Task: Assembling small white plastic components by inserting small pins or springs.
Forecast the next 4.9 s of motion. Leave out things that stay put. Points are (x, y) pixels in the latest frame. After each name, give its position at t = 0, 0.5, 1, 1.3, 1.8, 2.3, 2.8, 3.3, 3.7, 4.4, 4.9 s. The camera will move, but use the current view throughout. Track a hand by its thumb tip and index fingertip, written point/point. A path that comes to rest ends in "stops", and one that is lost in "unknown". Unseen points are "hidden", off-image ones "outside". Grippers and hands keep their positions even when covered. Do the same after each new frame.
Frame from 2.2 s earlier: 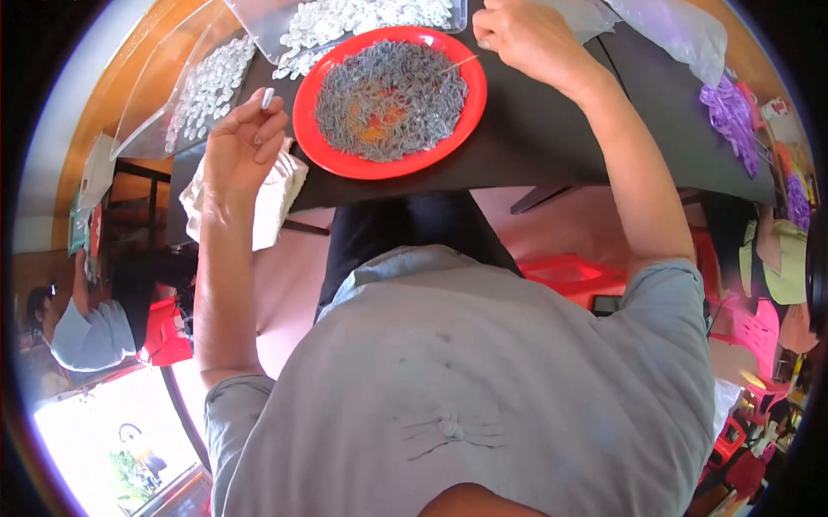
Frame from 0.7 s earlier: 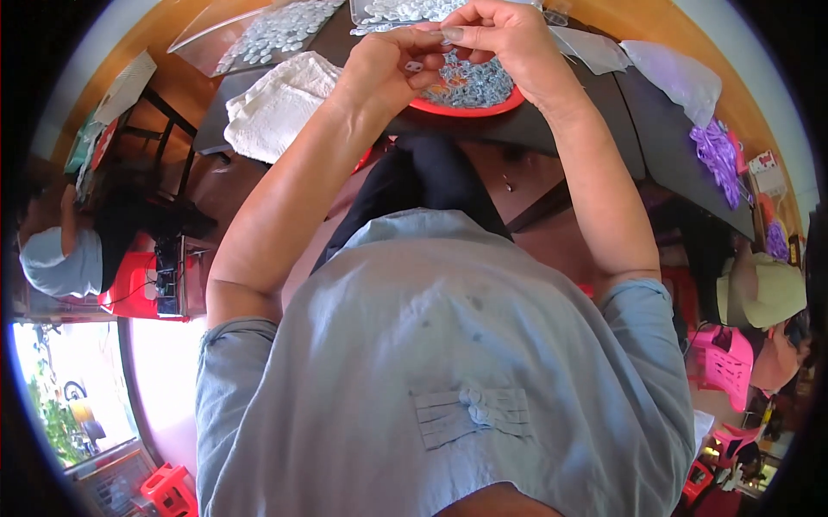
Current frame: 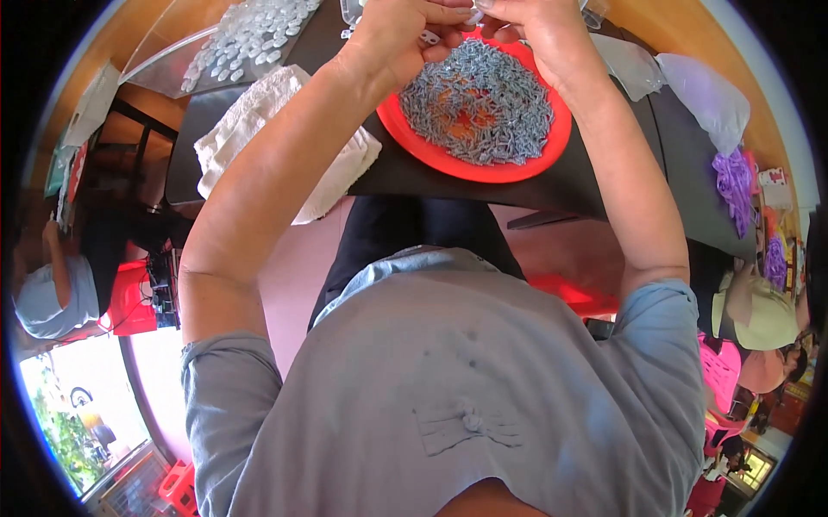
small white plastic piece: (475, 13) hidden hidden hidden hidden (457, 4) (495, 27) hidden hidden hidden hidden
small white plastic piece: (428, 37) (438, 13) hidden hidden hidden hidden (450, 61) stops
left hand: (458, 10)/(461, 8) outside outside outside outside (441, 4)/outside (473, 21)/(475, 28) (489, 31)/(489, 41) (473, 15)/(479, 26) (474, 2)/(481, 14) (452, 3)/(458, 8)
right hand: (476, 6)/(471, 1) (451, 2)/outside (438, 14)/(432, 11) (443, 26)/(437, 21) (447, 37)/(437, 28) (453, 49)/(450, 43) (509, 31)/(502, 30) (502, 29)/(496, 25) (501, 30)/(497, 22) (499, 17)/(493, 27) (515, 59)/(515, 58)

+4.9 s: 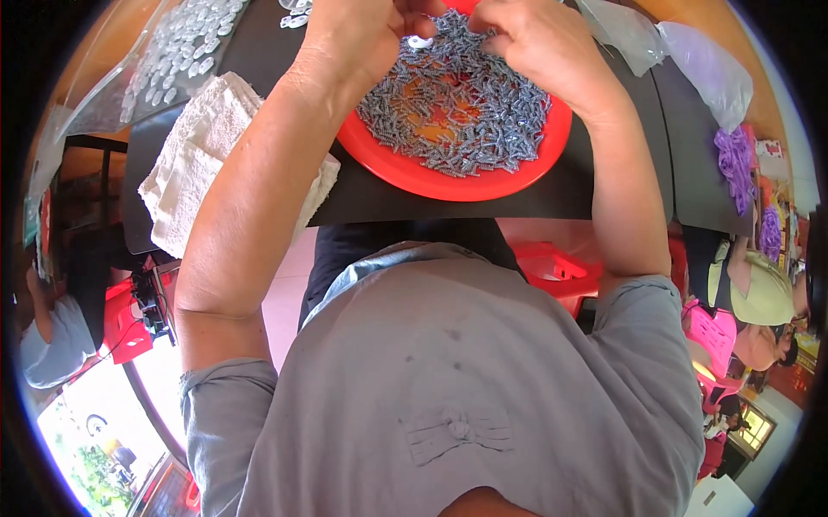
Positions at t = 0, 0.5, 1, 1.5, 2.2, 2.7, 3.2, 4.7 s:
left hand: outside outside outside outside outside outside outside outside/(457, 9)
right hand: (503, 33)/(503, 32) (478, 15)/(476, 12) outside outside outside outside outside (497, 3)/outside

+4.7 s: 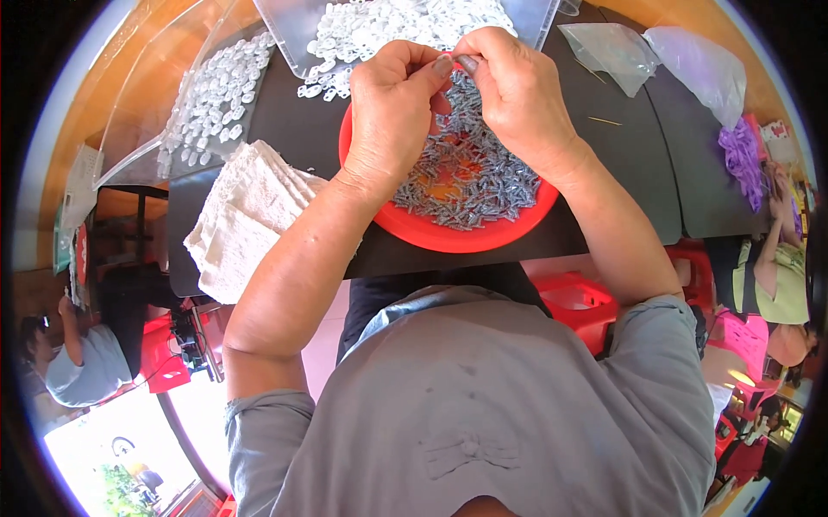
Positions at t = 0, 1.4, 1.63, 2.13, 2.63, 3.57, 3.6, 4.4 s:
small white plastic piece: hidden hidden hidden hidden (424, 100) (395, 102) (399, 99) (409, 101)
left hand: (450, 61)/(448, 70) (442, 64)/(441, 73) (441, 68)/(438, 77) (424, 50)/(427, 65) (385, 37)/(391, 44) (395, 42)/(414, 38) (395, 43)/(415, 40) (404, 42)/(411, 42)
right hand: (482, 58)/(466, 48) (465, 65)/(457, 57) (461, 67)/(457, 60) (454, 66)/(451, 60) (443, 91)/(440, 81) (408, 102)/(394, 93) (413, 102)/(399, 92) (411, 99)/(405, 85)

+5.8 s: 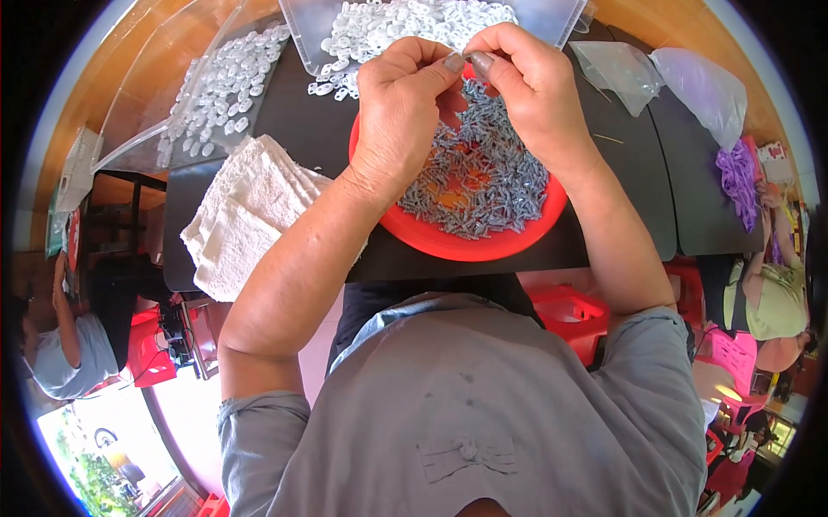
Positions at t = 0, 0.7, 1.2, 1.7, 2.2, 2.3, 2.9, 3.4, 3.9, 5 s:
right hand: (483, 57)/(472, 52) (489, 45)/(472, 35) (487, 44)/(479, 33) (488, 48)/(483, 34) (493, 48)/(481, 37) (489, 52)/(474, 39) (493, 56)/(477, 45) (484, 52)/(476, 46) (483, 41)/(478, 35) (491, 51)/(480, 44)

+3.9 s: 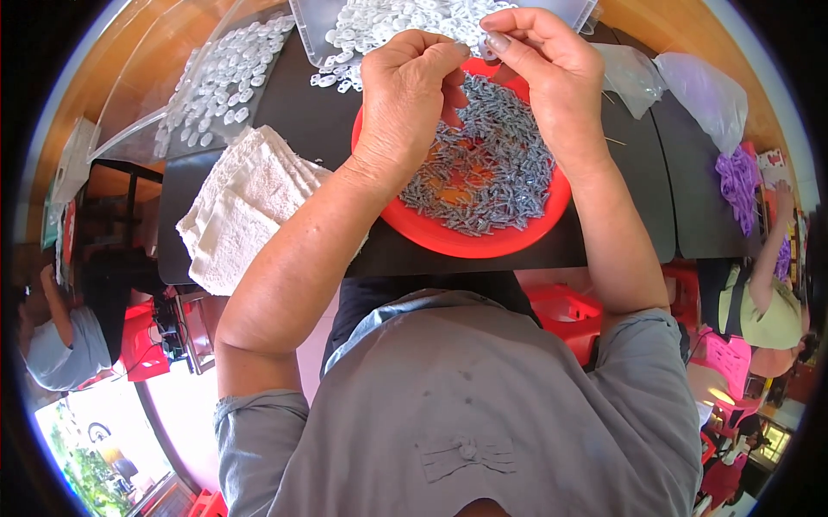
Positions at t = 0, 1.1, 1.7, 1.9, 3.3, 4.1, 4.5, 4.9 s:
small white plastic piece: hidden (470, 44) hidden hidden hidden (474, 48) (470, 55) (481, 64)
left hand: (458, 48)/(465, 60) (467, 50)/(471, 59) (459, 57)/(462, 67) (456, 58)/(457, 69) (463, 53)/(470, 65) (482, 56)/(473, 46) (482, 62)/(472, 48) (502, 79)/(495, 48)
right hand: (491, 37)/(487, 30) (499, 48)/(488, 40) (478, 57)/(470, 53) (476, 57)/(469, 51) (490, 33)/(482, 36) (503, 41)/(488, 46) (497, 43)/(489, 51) (507, 45)/(496, 65)

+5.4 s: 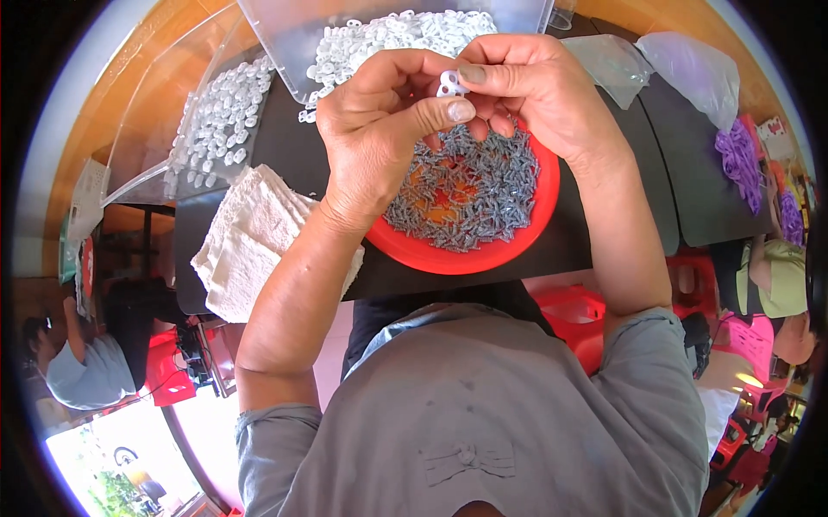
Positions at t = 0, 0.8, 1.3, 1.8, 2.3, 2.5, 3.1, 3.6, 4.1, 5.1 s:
small white plastic piece: (445, 90) (430, 65) hidden hidden hidden hidden hidden hidden hidden hidden
small white plastic piece: (453, 80) (447, 65) (434, 73) hidden hidden hidden hidden hidden hidden hidden
left hand: (464, 100)/(448, 69) (429, 70)/(433, 73) (424, 73)/(429, 84) (420, 71)/(426, 82) (422, 74)/(425, 88) (424, 75)/(424, 88) (421, 81)/(420, 87) (418, 88)/(418, 94) (416, 77)/(420, 88) (418, 80)/(419, 89)
right hand: (462, 68)/(454, 89) (456, 57)/(450, 69) (442, 71)/(446, 74) (456, 54)/(452, 61) (457, 56)/(452, 60) (462, 59)/(461, 60) (458, 71)/(448, 62) (450, 83)/(441, 75) (446, 73)/(437, 68) (441, 77)/(439, 78)

